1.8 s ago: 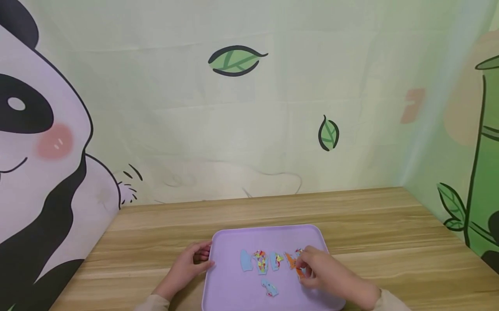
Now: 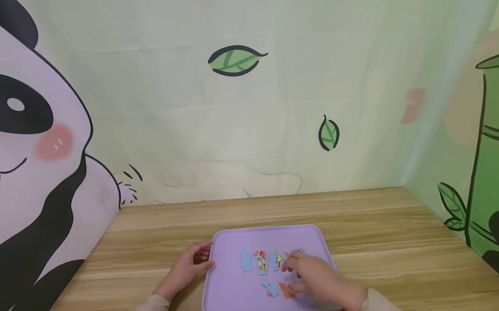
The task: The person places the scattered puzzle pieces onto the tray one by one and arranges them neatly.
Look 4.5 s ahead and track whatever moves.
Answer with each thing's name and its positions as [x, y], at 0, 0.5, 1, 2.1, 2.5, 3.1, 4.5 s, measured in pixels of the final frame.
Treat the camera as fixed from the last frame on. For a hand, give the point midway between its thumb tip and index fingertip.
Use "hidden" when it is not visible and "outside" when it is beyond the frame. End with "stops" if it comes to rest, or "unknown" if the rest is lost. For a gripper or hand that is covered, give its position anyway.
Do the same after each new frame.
right hand: [280, 269] [289, 254] [301, 246] [327, 252] [329, 259] [328, 266] [328, 266]

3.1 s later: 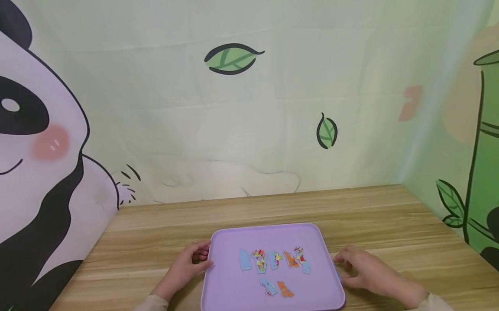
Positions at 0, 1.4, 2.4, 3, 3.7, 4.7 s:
long light blue puzzle piece: [340, 278] [338, 273] [340, 277] [340, 277] [342, 275] [342, 267]

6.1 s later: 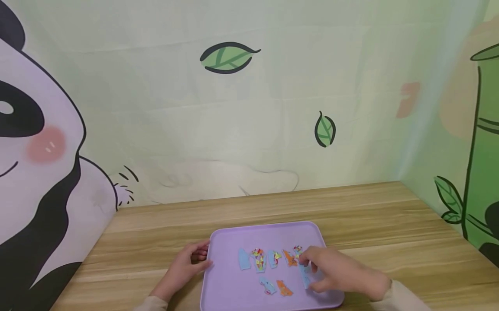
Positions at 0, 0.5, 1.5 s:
long light blue puzzle piece: [306, 276] [300, 284] [303, 290]

